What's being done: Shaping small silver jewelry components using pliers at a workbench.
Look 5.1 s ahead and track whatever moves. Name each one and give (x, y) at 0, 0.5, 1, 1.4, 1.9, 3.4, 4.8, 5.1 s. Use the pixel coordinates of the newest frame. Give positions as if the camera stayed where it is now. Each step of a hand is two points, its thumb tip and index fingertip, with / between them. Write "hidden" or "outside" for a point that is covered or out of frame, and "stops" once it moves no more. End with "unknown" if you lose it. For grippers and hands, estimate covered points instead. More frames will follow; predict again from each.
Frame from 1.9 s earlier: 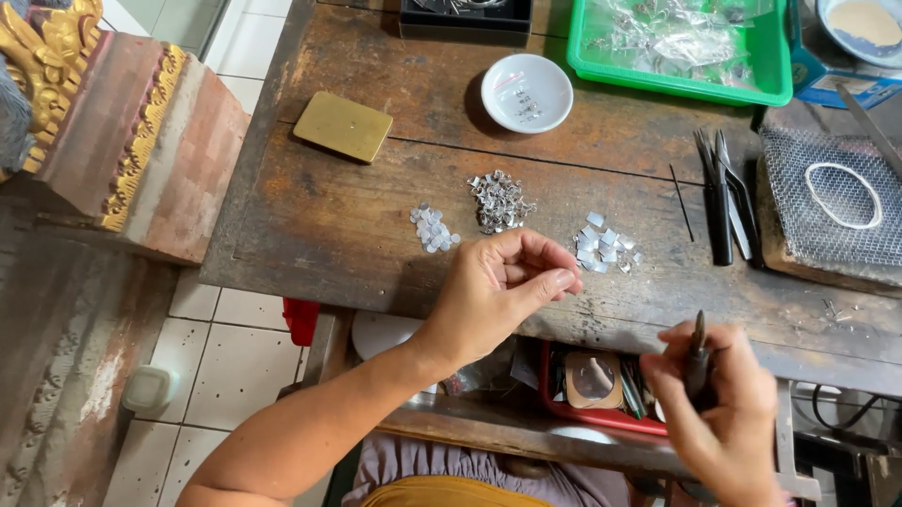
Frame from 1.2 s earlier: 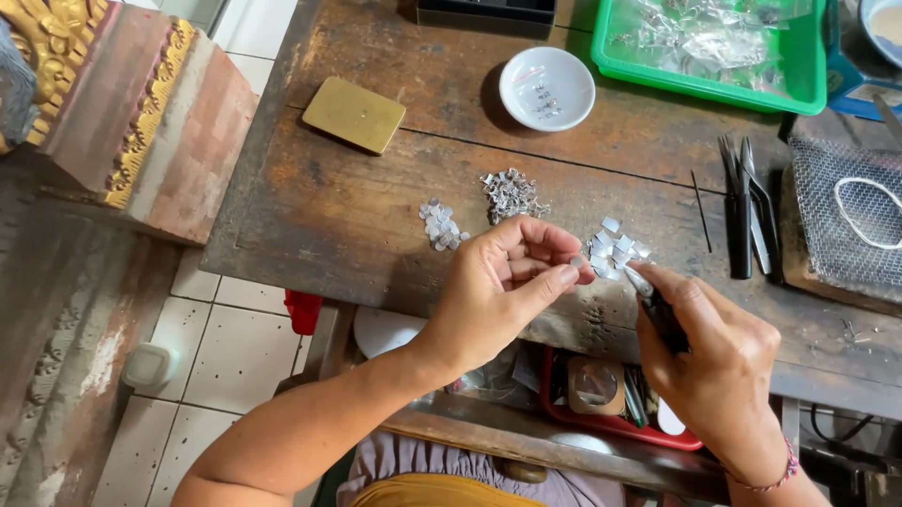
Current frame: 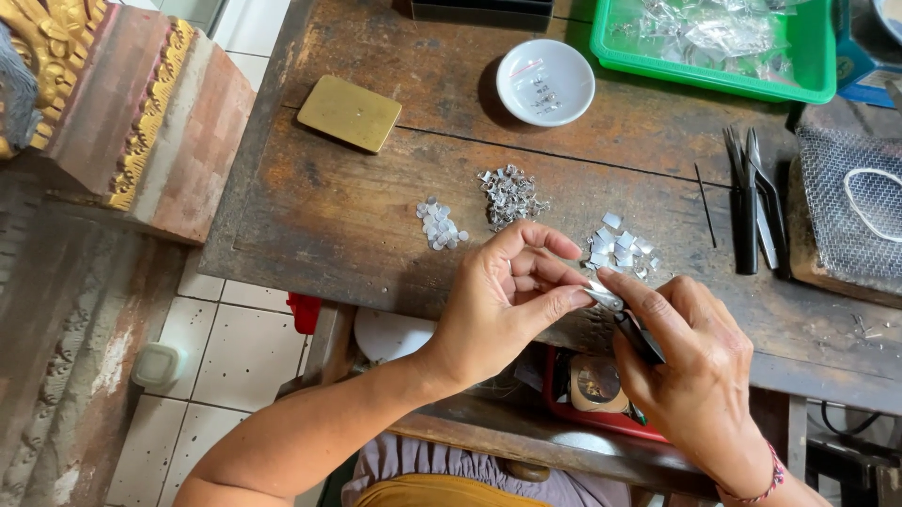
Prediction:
right hand: (629, 324)/(610, 274) (632, 327)/(609, 277) (630, 329)/(607, 282) (626, 330)/(607, 282) (621, 337)/(603, 285) (634, 346)/(607, 289) (635, 352)/(609, 294) (633, 344)/(608, 287)

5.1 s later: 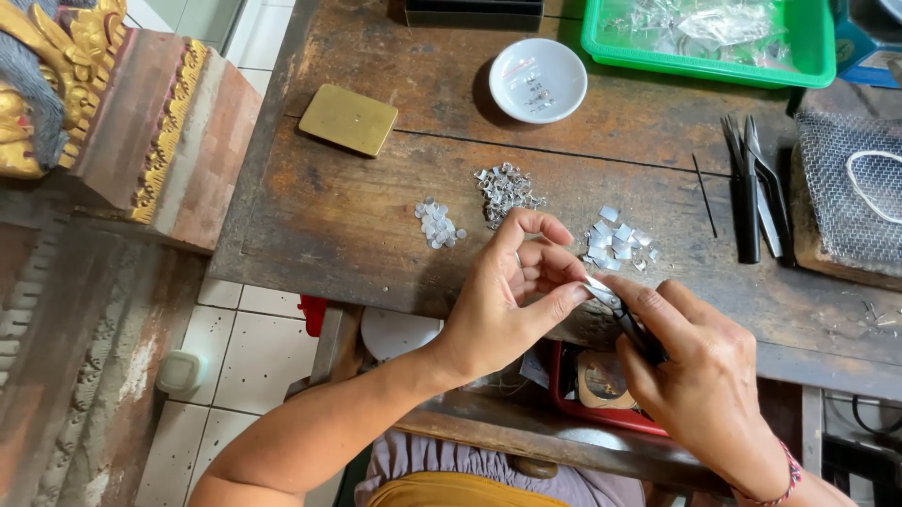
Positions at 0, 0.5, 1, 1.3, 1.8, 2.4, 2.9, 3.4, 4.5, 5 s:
small black-handled metal snips: (626, 318) (625, 320) (628, 316) (626, 317) (628, 321) (628, 317) (627, 319) (630, 322) (655, 298) (631, 308)
small round silver disc: (585, 284) (586, 283) (590, 281) (588, 283) (588, 284) (590, 284) (589, 284) (591, 285) (581, 261) (585, 269)
left hand: (587, 294)/(565, 250) (585, 291)/(564, 249) (590, 291)/(568, 249) (589, 293)/(564, 252) (589, 291)/(565, 254) (589, 291)/(568, 255) (590, 292)/(566, 254) (590, 292)/(568, 255) (567, 270)/(556, 246) (582, 276)/(581, 266)
right hand: (632, 336)/(604, 278) (625, 341)/(603, 283) (633, 337)/(608, 278) (632, 335)/(605, 279) (624, 342)/(608, 283) (635, 335)/(607, 277) (629, 337)/(606, 278) (616, 345)/(606, 285) (660, 324)/(640, 259) (642, 326)/(617, 272)

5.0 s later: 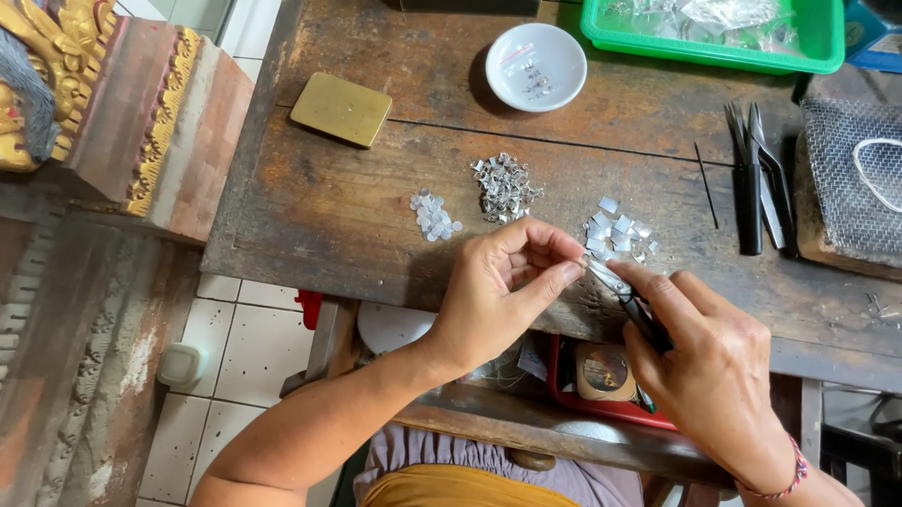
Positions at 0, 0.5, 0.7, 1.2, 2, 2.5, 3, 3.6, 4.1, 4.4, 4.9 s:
small black-handled metal snips: (630, 301) (627, 308) (627, 308) (629, 311) (661, 291) (656, 291) (648, 295) (640, 295) (640, 296) stops
left hand: (580, 269)/(579, 259) (585, 280)/(565, 253) (587, 281)/(564, 256) (589, 283)/(563, 256) (581, 277)/(578, 266) (573, 273)/(579, 242) (579, 278)/(573, 255) (571, 268)/(581, 241) (576, 271)/(581, 247) (573, 269)/(576, 236) (569, 267)/(567, 233)
right hand: (641, 320)/(616, 265) (636, 320)/(608, 268) (635, 320)/(607, 269) (638, 330)/(608, 273) (666, 312)/(645, 255) (661, 310)/(638, 256) (656, 308)/(628, 255) (647, 308)/(624, 256) stops

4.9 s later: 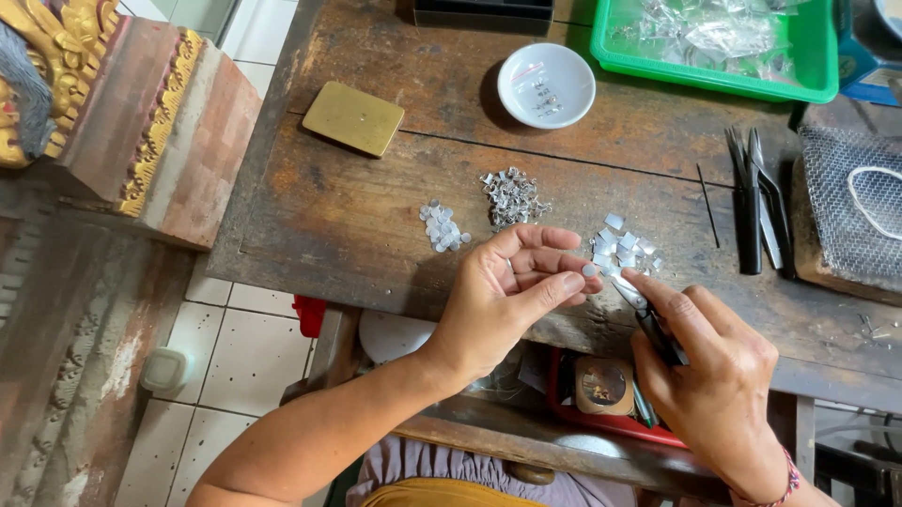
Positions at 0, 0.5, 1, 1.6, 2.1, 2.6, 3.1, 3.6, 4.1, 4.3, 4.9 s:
small black-handled metal snips: (647, 317) (643, 316) (647, 309) (643, 315) (633, 325) stops
small round silver disc: (591, 270) (579, 267) (588, 269) (592, 273) (596, 292) stops
left hand: (579, 281)/(577, 246) (585, 288)/(571, 249) (581, 283)/(578, 254) (592, 293)/(574, 258) (594, 301)/(582, 273) stops
right hand: (653, 320)/(631, 271) (654, 321)/(625, 273) (658, 321)/(630, 271) (648, 320)/(625, 275) (637, 327)/(615, 278) (642, 329)/(617, 283) (638, 334)/(614, 286) (640, 339)/(616, 286) (640, 341)/(615, 286) (641, 344)/(615, 290) (643, 349)/(616, 293)

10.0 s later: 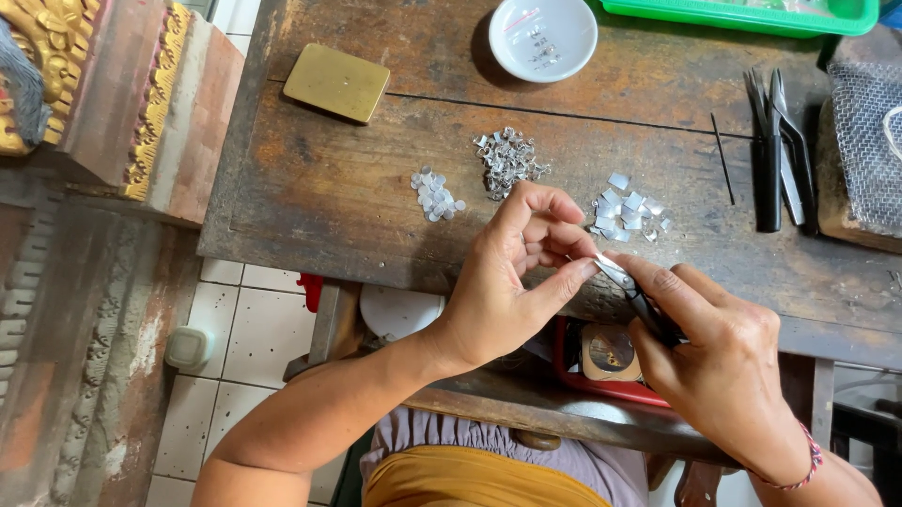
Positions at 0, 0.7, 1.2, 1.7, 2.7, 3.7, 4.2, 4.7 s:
small black-handled metal snips: (638, 296) (670, 280) (668, 275) (664, 276) (659, 277) (657, 280) (655, 278) (643, 285)
small round silver disc: (595, 261) (588, 249) (582, 231) (584, 235) (585, 240) stops
left hand: (597, 268)/(572, 227) (580, 252)/(586, 245) (570, 237)/(569, 223) (586, 252)/(562, 225) (583, 252)/(592, 221) (578, 249)/(588, 220) (584, 252)/(591, 222) (583, 255)/(584, 232)
right hand: (643, 319)/(617, 259) (676, 300)/(649, 239) (672, 296)/(647, 236) (672, 300)/(644, 238) (666, 298)/(636, 238) (665, 296)/(636, 242) (664, 297)/(636, 241) (653, 296)/(623, 245)

